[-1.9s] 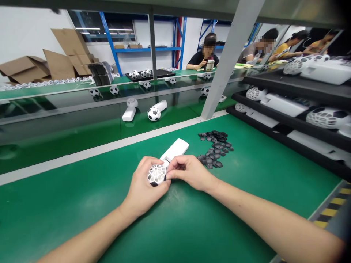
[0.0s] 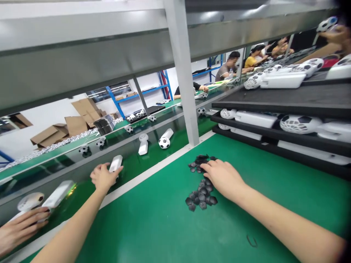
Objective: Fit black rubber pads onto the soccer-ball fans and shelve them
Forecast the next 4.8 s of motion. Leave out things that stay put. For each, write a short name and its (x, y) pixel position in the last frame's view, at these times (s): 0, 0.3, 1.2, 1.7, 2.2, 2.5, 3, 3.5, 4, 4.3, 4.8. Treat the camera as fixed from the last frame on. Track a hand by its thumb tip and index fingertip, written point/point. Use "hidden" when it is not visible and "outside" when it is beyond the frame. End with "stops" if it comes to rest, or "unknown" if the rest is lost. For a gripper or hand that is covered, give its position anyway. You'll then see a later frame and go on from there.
white soccer-ball fan: (114, 168) (125, 168) stops
white soccer-ball fan: (143, 144) (148, 139) (129, 224) (142, 225) (143, 223) (141, 224) (145, 225) (144, 224) (144, 223) (144, 224) (130, 213)
black rubber pad: hidden hidden hidden (184, 199) (155, 229) (150, 228) (155, 227) (148, 234) (147, 231) (147, 233) (133, 219)
black rubber pad: hidden hidden hidden hidden hidden hidden hidden hidden hidden (178, 220) outside
left hand: (122, 163)/(112, 161) (152, 144)/(141, 143) (133, 239)/(132, 206) (153, 222)/(152, 196) (157, 237)/(148, 196) (156, 229)/(150, 200) (155, 235)/(151, 201) (140, 231)/(156, 202) (139, 231)/(156, 204) (143, 235)/(156, 204) (145, 229)/(142, 195)
right hand: (207, 171)/(203, 168) (206, 174)/(201, 174) (189, 202)/(190, 205) (185, 202)/(182, 198) (156, 229)/(153, 230) (152, 226)/(147, 208) (168, 200)/(168, 193) (188, 207)/(185, 202) (193, 207)/(189, 205) (185, 197)/(179, 198) outside/(154, 262)

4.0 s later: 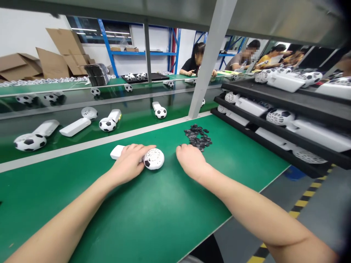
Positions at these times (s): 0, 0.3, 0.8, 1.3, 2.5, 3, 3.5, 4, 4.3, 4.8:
white soccer-ball fan: (146, 157) (146, 157) (133, 150) (140, 156) (142, 156) (143, 155) (142, 157) (147, 154) stops
black rubber pad: (147, 163) (147, 164) (135, 155) (141, 163) hidden hidden hidden hidden hidden hidden
black rubber pad: hidden (171, 161) (152, 182) (159, 162) (154, 162) (153, 162) (152, 165) (145, 168) (143, 168) hidden
black rubber pad: hidden hidden hidden hidden hidden hidden hidden hidden (163, 157) (154, 165)
left hand: (140, 161)/(156, 148) (144, 164)/(156, 148) (145, 162)/(143, 141) (154, 171)/(152, 148) (159, 167)/(154, 150) (157, 165)/(154, 150) (157, 169)/(155, 150) (155, 173)/(158, 154) (151, 174)/(158, 153) (158, 171)/(159, 153)
right hand: (185, 155)/(180, 155) (181, 147)/(174, 148) (153, 187)/(152, 177) (160, 163)/(156, 164) (156, 162)/(159, 161) (154, 163)/(158, 155) (163, 149)/(162, 148) (185, 145)/(179, 147) (164, 157)/(163, 157) (155, 166)/(160, 164)

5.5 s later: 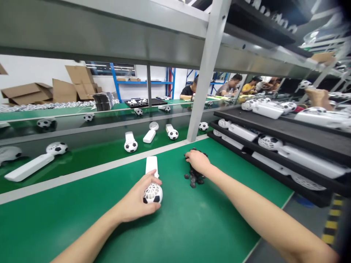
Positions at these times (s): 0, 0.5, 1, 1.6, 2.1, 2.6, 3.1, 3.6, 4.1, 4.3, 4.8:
white soccer-ball fan: (152, 183) (127, 186) (128, 188) (124, 185) (117, 139) (120, 139) (160, 143) stops
white soccer-ball fan: (151, 132) (151, 132) (151, 132) (151, 132) (166, 127) (170, 126) (130, 195) (152, 194) (150, 202) (151, 203) (154, 198)
black rubber pad: (157, 199) (126, 200) (124, 201) hidden hidden hidden hidden hidden hidden hidden hidden
black rubber pad: hidden (185, 157) (146, 186) (137, 193) hidden hidden hidden hidden hidden hidden hidden
black rubber pad: hidden hidden hidden hidden hidden hidden hidden hidden (171, 182) (163, 196) (161, 197)
left hand: (157, 205)/(161, 187) (134, 207)/(141, 187) (134, 204)/(138, 183) (137, 198)/(139, 187) (123, 152)/(117, 144) (126, 149)/(120, 142) (126, 159)/(137, 167) (161, 198)/(151, 183) (159, 202)/(156, 175) (162, 206)/(159, 171) (166, 201)/(162, 179)
right hand: (188, 159)/(186, 160) (189, 159)/(187, 160) (149, 188)/(147, 190) (136, 196)/(140, 194) (166, 125)/(168, 124) (171, 130)/(170, 127) (180, 202)/(172, 184) (187, 179)/(185, 181) (173, 184)/(171, 182) (165, 196)/(166, 196) (162, 199)/(167, 187)

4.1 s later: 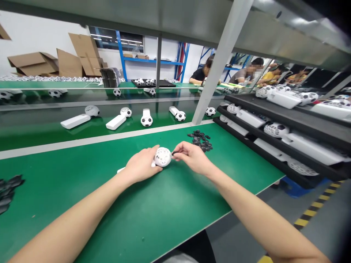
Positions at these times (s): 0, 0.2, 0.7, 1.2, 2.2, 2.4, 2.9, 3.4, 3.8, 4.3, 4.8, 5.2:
white soccer-ball fan: (155, 160) (156, 160) (158, 156) (157, 160) (150, 155) (149, 156) (150, 155) (151, 149) (156, 149) (156, 148) (158, 148) (160, 148)
black rubber pad: (173, 153) (166, 162) (163, 163) (163, 164) (152, 163) hidden hidden hidden hidden hidden hidden hidden
black rubber pad: hidden hidden hidden hidden hidden hidden hidden (181, 140) (166, 155) (160, 160) stops
left hand: (161, 167)/(160, 146) (164, 170)/(163, 144) (168, 166)/(166, 150) (158, 166)/(164, 148) (168, 166)/(162, 152) (167, 161)/(162, 156) (166, 170)/(164, 154) (156, 167)/(162, 151) (158, 168)/(163, 150) (162, 165)/(165, 151) (161, 164)/(165, 153) (164, 171)/(166, 148)
right hand: (175, 154)/(173, 153) (167, 162)/(168, 162) (165, 164)/(170, 156) (189, 135)/(187, 135) (163, 161)/(165, 160) (162, 161)/(166, 159) (190, 139)/(190, 140) (183, 141)/(182, 140) (169, 154)/(168, 155) (160, 161)/(163, 158) (160, 161)/(165, 157) (161, 159)/(162, 160)

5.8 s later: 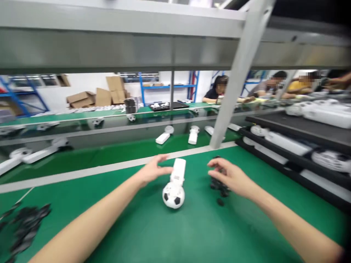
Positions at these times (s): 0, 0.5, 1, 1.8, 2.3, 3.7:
white soccer-ball fan: (165, 135) (174, 132) (163, 140) (109, 182) stops
black rubber pad: (177, 200) (177, 200) (177, 200) (172, 195) (166, 197) hidden
black rubber pad: hidden hidden hidden (186, 182) (178, 198) (179, 198)
left hand: (174, 171)/(170, 156) (183, 144)/(176, 134) (159, 146)/(159, 139) (180, 203)/(183, 184) (177, 205)/(179, 188) (180, 202)/(178, 187)
right hand: (210, 172)/(209, 168) (235, 168)/(231, 165) (234, 167)/(231, 170) (191, 182)/(188, 183) (179, 197)/(178, 198) (178, 198)/(184, 193)

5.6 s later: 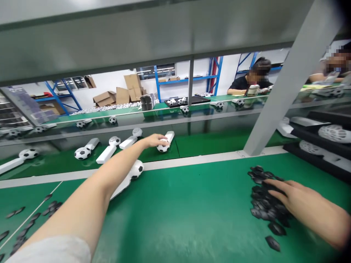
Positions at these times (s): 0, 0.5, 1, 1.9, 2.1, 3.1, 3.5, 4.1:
white soccer-ball fan: (166, 142) (176, 142) stops
white soccer-ball fan: (131, 140) (146, 134) (214, 254) hidden hidden outside outside outside
black rubber pad: hidden (259, 181) (253, 185) (220, 236) (219, 230) (198, 210) (198, 212) (202, 224)
black rubber pad: hidden hidden hidden hidden hidden (233, 196) (215, 223) (218, 233)
left hand: (167, 141)/(164, 136) (144, 140)/(139, 139) (181, 233)/(180, 201) (228, 246)/(211, 194) (226, 240)/(212, 207) (196, 215)/(211, 192) (223, 234)/(210, 195) (223, 248)/(218, 204)

